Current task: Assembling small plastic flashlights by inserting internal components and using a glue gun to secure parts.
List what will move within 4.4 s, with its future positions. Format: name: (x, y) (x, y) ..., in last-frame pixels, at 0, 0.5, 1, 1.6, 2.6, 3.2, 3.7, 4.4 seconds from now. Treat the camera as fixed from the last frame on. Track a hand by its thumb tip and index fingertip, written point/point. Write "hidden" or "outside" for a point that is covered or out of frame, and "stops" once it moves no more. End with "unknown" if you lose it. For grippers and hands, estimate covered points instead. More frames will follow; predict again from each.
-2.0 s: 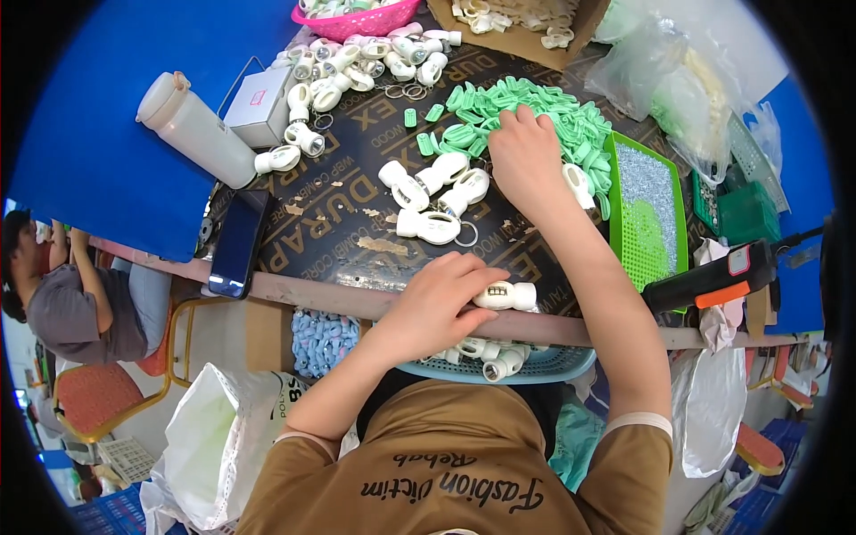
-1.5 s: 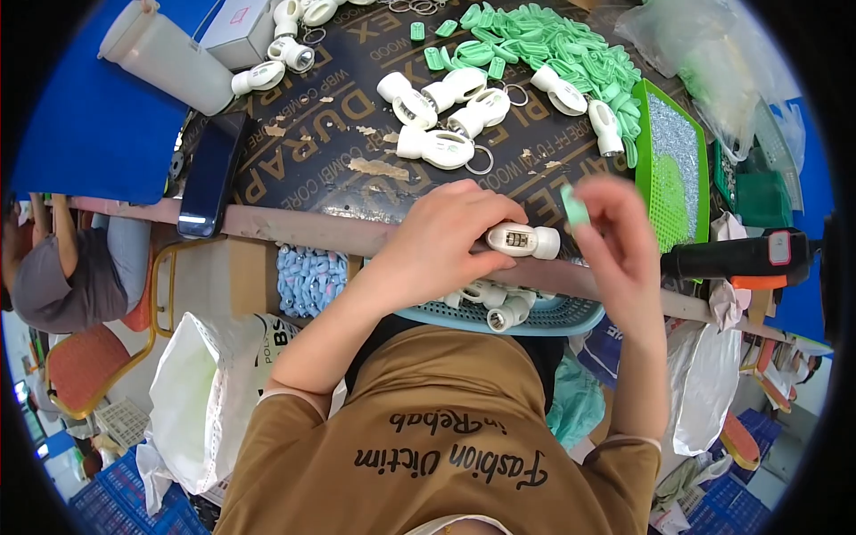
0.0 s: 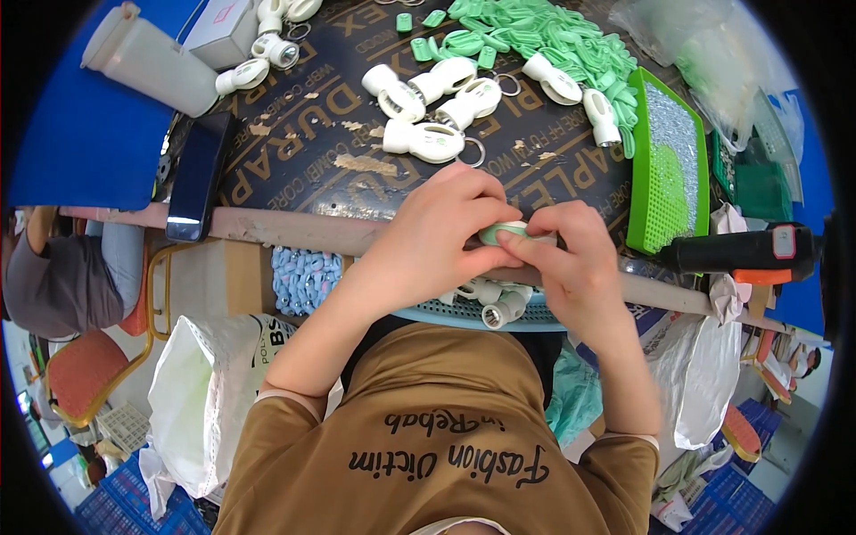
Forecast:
small green battery cover: (502, 233) (519, 235) (522, 238) (522, 242) (510, 237) (511, 236) (512, 236) hidden
black and orange electric screwdriver: (740, 253) (740, 253) (740, 253) (740, 253) (739, 238) (767, 180) (743, 162) (733, 167)
left hand: (497, 253)/(511, 217) (510, 259)/(513, 240) (511, 263)/(517, 242) (511, 265)/(518, 243) (500, 258)/(506, 237) stops
right hand: (523, 261)/(511, 237) outside/(653, 525) (715, 447)/(716, 443) (537, 257)/(541, 224) (723, 268)/(750, 193) (761, 180)/(790, 167) (726, 166)/(758, 146) (657, 173)/(657, 166)

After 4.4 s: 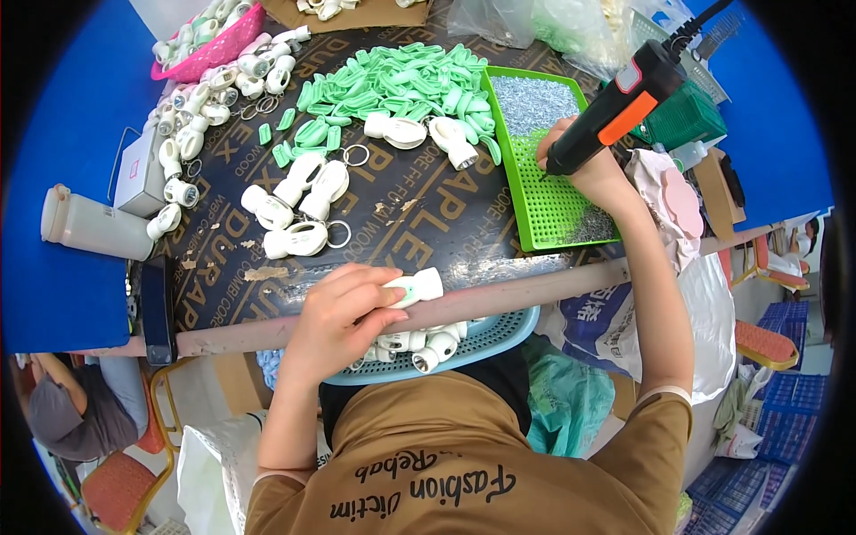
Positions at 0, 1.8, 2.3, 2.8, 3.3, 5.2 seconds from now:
right hand: (551, 159)/(547, 153) (557, 236)/(556, 227) (552, 218)/(552, 210) (548, 234)/(545, 227) (559, 219)/(554, 205) (632, 222)/(610, 208)

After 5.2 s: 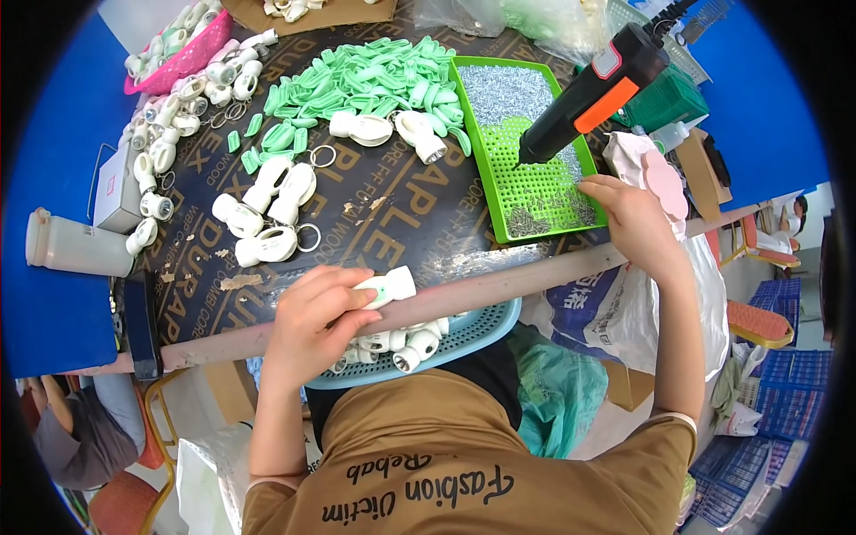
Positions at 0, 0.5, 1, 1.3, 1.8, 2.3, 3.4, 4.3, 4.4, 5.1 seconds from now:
right hand: (612, 208)/(589, 194) (617, 214)/(596, 202) (599, 213)/(589, 201) (604, 202)/(588, 193) (594, 209)/(581, 203) (581, 207)/(574, 204) (529, 228)/(520, 219) (528, 227)/(523, 215) (526, 228)/(521, 216) (530, 227)/(515, 196)

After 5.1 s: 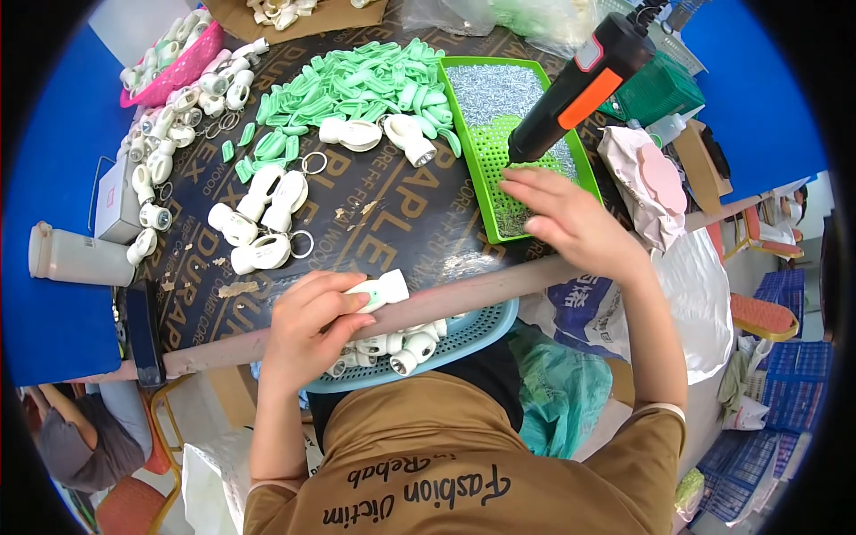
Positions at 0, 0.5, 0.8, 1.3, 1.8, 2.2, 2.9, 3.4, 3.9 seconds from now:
green perforated screw tray: (512, 146) (512, 146) (512, 146) (512, 146) (512, 146) (519, 147) (525, 151) (530, 150) (514, 147)
right hand: (525, 227)/(510, 196) (544, 223)/(537, 189) (532, 218)/(520, 180) (518, 250)/(510, 225) (540, 225)/(523, 213) (529, 229)/(520, 219) (555, 230)/(547, 227) (563, 240)/(564, 235) (526, 250)/(514, 230)

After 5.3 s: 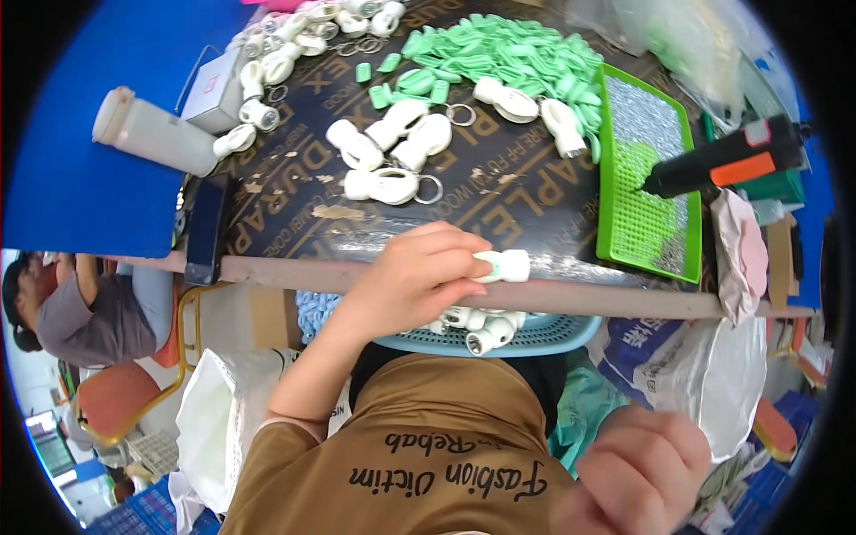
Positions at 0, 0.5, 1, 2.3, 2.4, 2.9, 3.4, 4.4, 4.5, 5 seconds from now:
black and orange electric screwdriver: (724, 158) (724, 158) (724, 158) (724, 158) (724, 158) (745, 156) (755, 193) (742, 190) (741, 192) (732, 241)
right hand: (588, 472)/(587, 489) outside unknown

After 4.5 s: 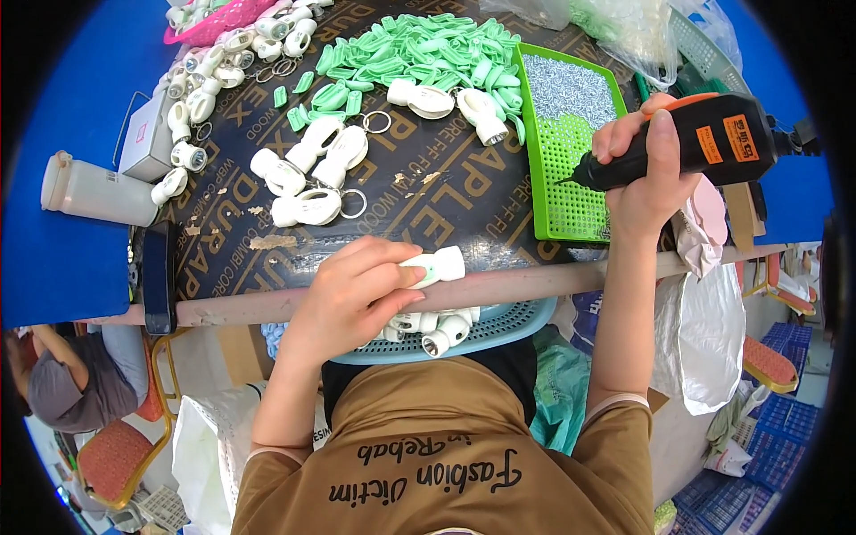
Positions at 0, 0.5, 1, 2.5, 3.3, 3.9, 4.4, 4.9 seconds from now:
white keychain flashlight: (429, 269) (433, 263) (434, 266) (441, 265) (432, 267) (461, 290) (449, 291) (442, 309)
small green battery cover: (423, 272) (429, 265) (432, 266) (438, 264) (423, 268) (446, 293) (445, 300) hidden
black and orange electric screwdriver: (675, 143) (659, 197) (566, 232) (470, 275) (637, 151) stops
left hand: (419, 296)/(415, 278) (424, 291)/(419, 271) (427, 293)/(425, 274) (431, 292)/(430, 273) (421, 296)/(415, 280) (448, 322)/(443, 300) (413, 281)/(449, 271) (444, 314)/(450, 293)
right hand: (656, 115)/(641, 97) (823, 273)/(714, 99) (772, 323)/(587, 95) (682, 458)/(485, 195) (674, 187)/(698, 152) (484, 286)/(469, 261) (488, 282)/(444, 248) (472, 312)/(438, 250)

